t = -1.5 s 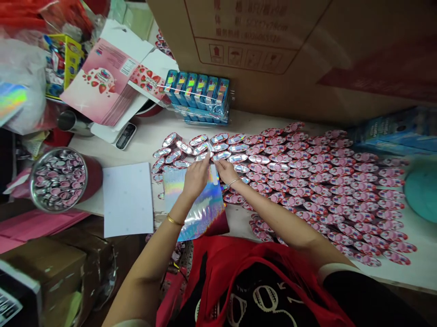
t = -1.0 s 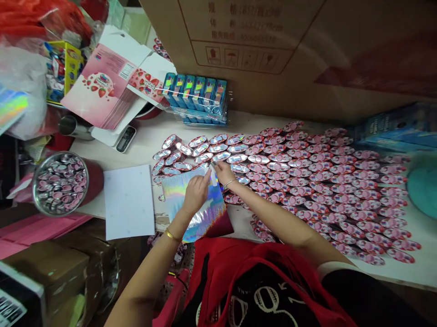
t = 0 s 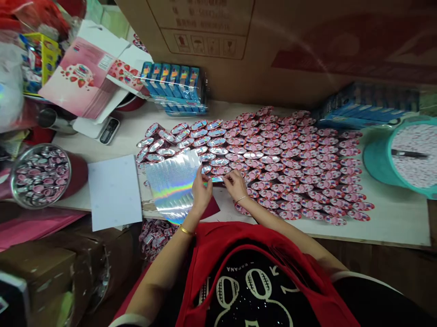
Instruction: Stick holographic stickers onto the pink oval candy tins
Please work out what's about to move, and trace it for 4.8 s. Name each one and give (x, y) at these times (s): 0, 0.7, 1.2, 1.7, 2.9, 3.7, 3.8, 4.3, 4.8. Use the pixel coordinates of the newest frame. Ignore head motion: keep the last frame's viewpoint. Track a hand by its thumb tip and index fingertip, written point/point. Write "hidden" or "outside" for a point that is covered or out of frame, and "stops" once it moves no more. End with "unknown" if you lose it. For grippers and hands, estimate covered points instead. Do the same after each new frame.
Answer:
holographic sticker sheet: (173, 187) (173, 187) (173, 187) (173, 187) (182, 190) (189, 185) (190, 185) (191, 184) (187, 182)
holographic sticker strip: (216, 179) (217, 178) (219, 172) (221, 170) hidden hidden hidden hidden hidden
holographic sticker strip: hidden hidden hidden hidden hidden hidden hidden (202, 147) (231, 135)
left hand: (211, 179)/(201, 164) (209, 177)/(204, 166) (212, 172)/(210, 175) (215, 170)/(214, 171) (183, 158)/(185, 154) (193, 152)/(195, 139) (194, 153)/(199, 142) (197, 149)/(176, 134) (225, 135)/(212, 125)
right hand: (224, 176)/(225, 181) (226, 178)/(224, 168) (225, 167)/(226, 172) (227, 167)/(227, 165) (188, 151)/(190, 157) (205, 148)/(206, 153) (206, 148)/(207, 153) (220, 141)/(216, 142) (238, 129)/(237, 135)

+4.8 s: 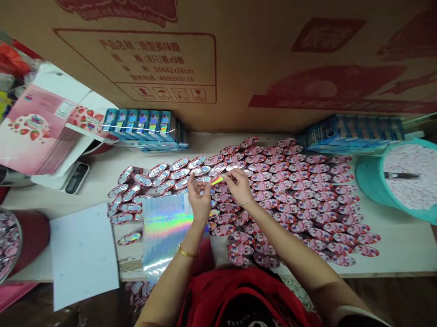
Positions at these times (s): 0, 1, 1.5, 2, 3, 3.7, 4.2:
holographic sticker strip: (216, 181) (213, 167) (213, 159) (212, 160) hidden hidden hidden
left hand: (210, 182)/(194, 171) (206, 170)/(202, 170) (206, 161)/(205, 164) (205, 161)/(200, 157) (177, 207)/(183, 203) (176, 206)/(181, 193) (163, 216)/(136, 205)
right hand: (223, 173)/(224, 178) (219, 161)/(222, 157) (221, 157)/(221, 161) (222, 156)/(221, 152) (186, 195)/(187, 199) (188, 194)/(190, 197) (190, 200)/(187, 198)

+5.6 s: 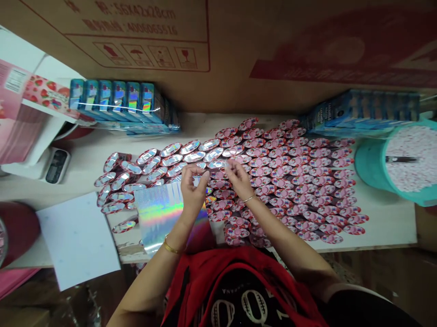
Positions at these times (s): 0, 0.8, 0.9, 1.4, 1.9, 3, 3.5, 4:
left hand: (207, 172)/(203, 174) (212, 174)/(212, 175) (212, 175)/(211, 175) (210, 174)/(205, 165) (163, 194)/(161, 191) (162, 201)/(167, 194) (160, 200)/(164, 192) (154, 225)/(153, 222)
right hand: (225, 168)/(226, 164) (229, 173)/(227, 174) (230, 174)/(227, 170) (231, 175)/(229, 164) (171, 190)/(171, 183) (166, 189)/(170, 195) (163, 190)/(168, 194) (168, 186)/(170, 191)

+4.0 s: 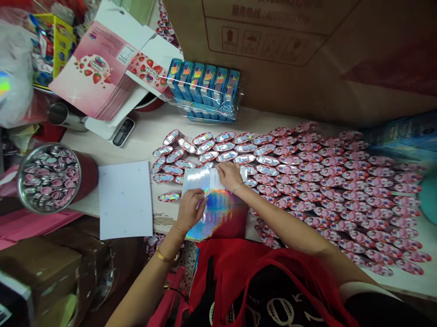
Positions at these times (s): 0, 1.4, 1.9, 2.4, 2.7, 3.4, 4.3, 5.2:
holographic sticker strip: (211, 193) (264, 186) (267, 176) (271, 177) (273, 186) (271, 187) hidden hidden
left hand: (204, 196)/(205, 194) (256, 181)/(240, 163) (259, 174)/(253, 157) (261, 172)/(257, 164) (267, 183)/(262, 185) (264, 184)/(261, 182) (202, 173)/(204, 170) (196, 177)/(202, 165)
right hand: (218, 166)/(217, 172) (272, 186)/(269, 191) (275, 177)/(273, 180) (281, 179)/(284, 169) (287, 185)/(281, 189) (281, 190)/(280, 189) (209, 168)/(209, 171) (209, 167)/(209, 170)

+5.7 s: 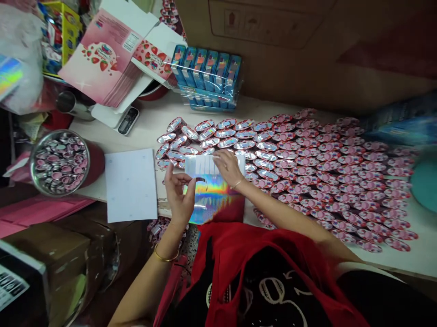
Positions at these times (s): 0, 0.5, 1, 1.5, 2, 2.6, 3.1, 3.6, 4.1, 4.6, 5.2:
holographic sticker sheet: (215, 189) (212, 186) (212, 186) (212, 186) (212, 186) (212, 186) (212, 189) (214, 191) (213, 189) (214, 189) (212, 181)
holographic sticker strip: (201, 180) (264, 195) (265, 181) (265, 182) (262, 192) (258, 191) hidden hidden hidden hidden hidden
holographic sticker strip: hidden hidden hidden hidden hidden hidden hidden hidden hidden (184, 167) (241, 167)
left hand: (195, 180)/(172, 163) (255, 190)/(243, 170) (256, 181)/(251, 164) (259, 183)/(254, 179) (251, 191)/(250, 193) (241, 183)/(238, 176) (190, 162)/(188, 160) (190, 163)/(194, 160) (184, 161)/(182, 146) (182, 173)/(178, 158) (234, 168)/(214, 151)
right hand: (217, 158)/(213, 158) (273, 194)/(272, 200) (273, 180)/(272, 184) (275, 182)/(277, 174) (272, 191)/(272, 197) (271, 191)/(270, 183) (205, 161)/(204, 154) (197, 156)/(197, 161) (198, 153)/(201, 159) (198, 153)/(200, 158) (251, 165)/(252, 173)

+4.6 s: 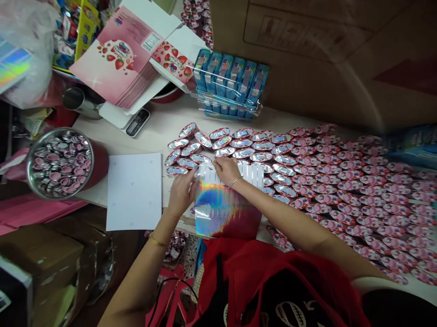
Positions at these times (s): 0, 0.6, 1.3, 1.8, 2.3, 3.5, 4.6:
holographic sticker sheet: (227, 201) (225, 192) (225, 192) (225, 192) (225, 192) (229, 201) outside
holographic sticker strip: (199, 177) (268, 184) (307, 137) (303, 136) (309, 126) hidden hidden
left hand: (196, 183)/(194, 167) (261, 184)/(239, 164) (299, 138)/(290, 119) (295, 136)/(290, 116) unknown
right hand: (213, 162)/(214, 167) (279, 182)/(278, 190) (318, 137)/(313, 142) (314, 135)/(312, 131) (322, 122)/(314, 129) (248, 188)/(247, 171) outside

